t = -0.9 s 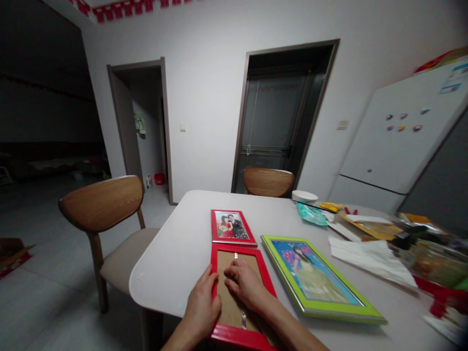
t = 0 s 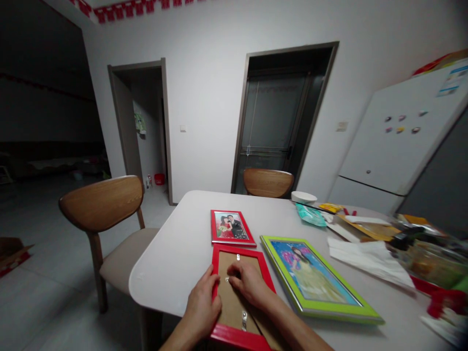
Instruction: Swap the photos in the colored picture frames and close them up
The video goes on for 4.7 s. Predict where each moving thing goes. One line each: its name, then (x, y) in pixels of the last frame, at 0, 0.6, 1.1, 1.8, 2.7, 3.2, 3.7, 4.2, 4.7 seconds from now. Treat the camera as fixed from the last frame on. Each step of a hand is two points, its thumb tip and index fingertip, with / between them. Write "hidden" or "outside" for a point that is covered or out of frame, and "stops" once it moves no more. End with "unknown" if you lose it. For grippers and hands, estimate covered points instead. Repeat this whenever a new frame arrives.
larger red picture frame: (241, 291) (241, 291) (241, 292) (242, 293) (243, 294) (243, 294) (244, 305) (244, 294) (245, 288)
brown backing board with clips: (241, 291) (241, 291) (241, 292) (240, 292) (242, 291) (243, 292) (236, 262) (183, 276) (177, 270)
left hand: (215, 296)/(222, 278) (216, 297)/(225, 281) (215, 297)/(224, 280) (215, 297)/(224, 282) (216, 299)/(225, 284) (217, 297)/(224, 282) (212, 260)/(214, 259) (168, 268)/(167, 268) (227, 318)/(225, 284)
right hand: (234, 278)/(229, 276) (229, 278)/(229, 280) (239, 260)/(239, 261) (235, 271)/(231, 267) (238, 315)/(234, 314) (251, 308)/(242, 290) (242, 278)/(236, 265) (269, 291)/(264, 274) (268, 272)/(266, 253)

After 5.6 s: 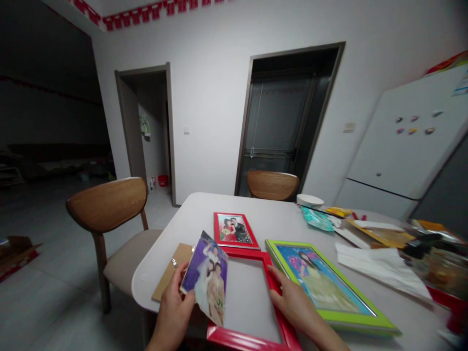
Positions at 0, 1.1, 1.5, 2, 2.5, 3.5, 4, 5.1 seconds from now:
purple wedding photo: (208, 278) (213, 288) (211, 288) (214, 288) (218, 287) (256, 305) (252, 298) hidden
beige printed paper insert: hidden hidden hidden hidden hidden (256, 299) (252, 293) (248, 293)
left hand: (194, 290)/(191, 265) (191, 307)/(192, 283) (188, 303)/(186, 279) (193, 296)/(184, 269) (203, 288)/(196, 258) outside/(232, 298) outside/(232, 296) outside/(240, 337)
right hand: (275, 289)/(266, 265) (269, 295)/(264, 279) (268, 295)/(263, 278) (242, 301)/(235, 289) (230, 293)/(227, 276) (270, 295)/(257, 275) (262, 288)/(255, 268) (256, 281)/(261, 280)

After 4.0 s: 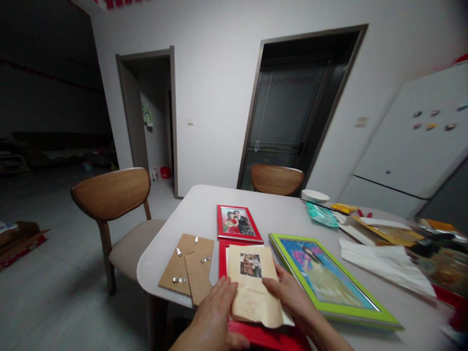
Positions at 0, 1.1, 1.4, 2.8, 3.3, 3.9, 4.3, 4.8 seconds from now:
larger red picture frame: (254, 291) (254, 291) (254, 291) (245, 282) (241, 277) (242, 280) stops
brown backing board with clips: (190, 266) (190, 266) (190, 266) (240, 285) (235, 280) (237, 284) (231, 285) (229, 285)
beige printed paper insert: (254, 283) (250, 283) (245, 281) hidden hidden hidden hidden hidden
left hand: outside/(235, 285) (243, 346)/(243, 324) (215, 324)/(220, 289) (247, 326)/(242, 307) (240, 333)/(234, 303) (238, 334)/(233, 301) (238, 334)/(232, 307) (239, 332)/(235, 303)
right hand: (266, 279)/(258, 259) (259, 272)/(264, 271) (243, 275)/(243, 265) (262, 302)/(255, 289) (246, 319)/(237, 305) (256, 286)/(252, 271) (256, 278)/(257, 285) (223, 265)/(222, 269)

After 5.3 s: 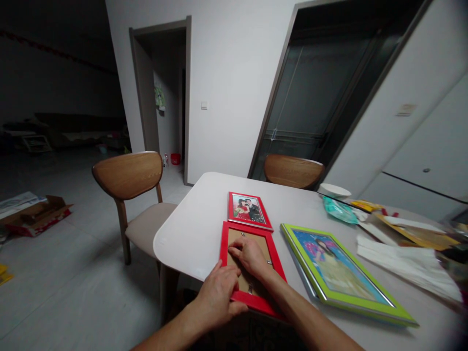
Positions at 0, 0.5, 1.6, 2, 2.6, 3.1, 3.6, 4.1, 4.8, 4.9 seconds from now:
larger red picture frame: (251, 263) (253, 266) (340, 243) (339, 259) (327, 243) (333, 246) stops
purple wedding photo: hidden hidden (341, 242) (339, 258) (327, 242) (334, 245) stops
smaller red picture frame: (248, 210) (248, 210) (248, 210) (248, 210) (248, 210) (244, 233) (250, 265) (248, 245) (253, 256) (251, 255)
brown backing board with clips: hidden hidden hidden hidden hidden hidden hidden (251, 241) (253, 254) (252, 253)
photo of couple in red dress and dark suit: (248, 210) (248, 210) (248, 210) (248, 210) (248, 210) (244, 232) (250, 262) hidden hidden hidden
left hand: (248, 313)/(244, 287) (248, 318)/(245, 277) (311, 258)/(294, 233) (330, 301)/(315, 260) (290, 249)/(281, 223) (255, 271)/(245, 245) (262, 315)/(262, 298) (239, 258)/(221, 232) (238, 291)/(239, 273) (239, 291)/(238, 276)
right hand: (233, 246)/(232, 248) (247, 233)/(248, 235) unknown

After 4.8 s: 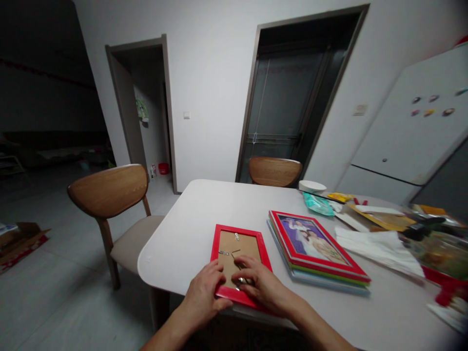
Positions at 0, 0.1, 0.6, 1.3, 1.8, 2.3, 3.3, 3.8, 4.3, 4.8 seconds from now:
brown backing board with clips: (240, 260) (239, 259) (240, 261) (240, 261) (241, 264) (240, 262) (220, 255) (213, 257) (177, 250) (177, 254)
white paper sheet: hidden hidden hidden hidden hidden hidden (251, 250) (247, 249) (247, 260) (240, 264)
left hand: (228, 301)/(227, 282) (229, 302)/(227, 286) (227, 302)/(227, 281) (229, 305)/(226, 285) (228, 303)/(228, 281) (227, 306)/(227, 288) (206, 253)/(207, 251) (201, 254)/(207, 251) (171, 246)/(173, 248) (184, 259)/(184, 243)
right hand: (242, 285)/(232, 280) (239, 282)/(232, 282) (221, 249)/(221, 253) (239, 241)/(235, 234) (257, 254)/(251, 257) (243, 272)/(238, 256) (244, 251)/(236, 254) (236, 254)/(234, 267) (261, 256)/(268, 271) (260, 266)/(265, 264)

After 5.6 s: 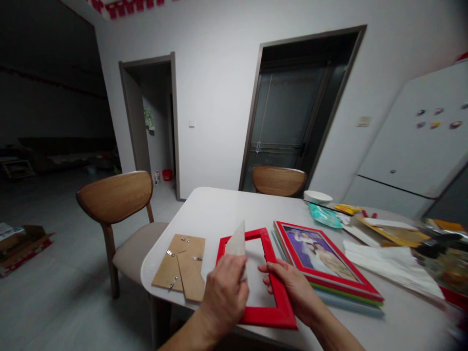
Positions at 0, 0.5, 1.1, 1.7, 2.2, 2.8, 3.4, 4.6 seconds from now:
smaller red picture frame: (250, 274) (249, 281) (249, 283) (249, 283) (249, 283) (249, 283) (249, 283) (237, 269)
brown backing board with clips: (183, 264) (183, 264) (183, 264) (183, 264) (183, 264) (183, 264) (203, 263) (235, 267)
photo of couple in red dress and dark suit: (236, 249) (214, 271) (216, 267) hidden hidden hidden hidden hidden
white paper sheet: (237, 247) hidden hidden (237, 265) (247, 277) (248, 273) (248, 273) hidden
left hand: (241, 279)/(251, 260) (194, 282)/(194, 263) (218, 299)/(227, 270) (224, 265)/(222, 253) (239, 323)/(238, 287) (173, 306)/(175, 275) (199, 299)/(199, 273) (236, 316)/(234, 300)
right hand: (265, 261)/(264, 266) (271, 277)/(272, 268) (229, 259)/(226, 252) (256, 262)/(251, 252) (264, 263)/(258, 262) (206, 279)/(205, 265) (225, 287)/(216, 263) (241, 307)/(233, 305)

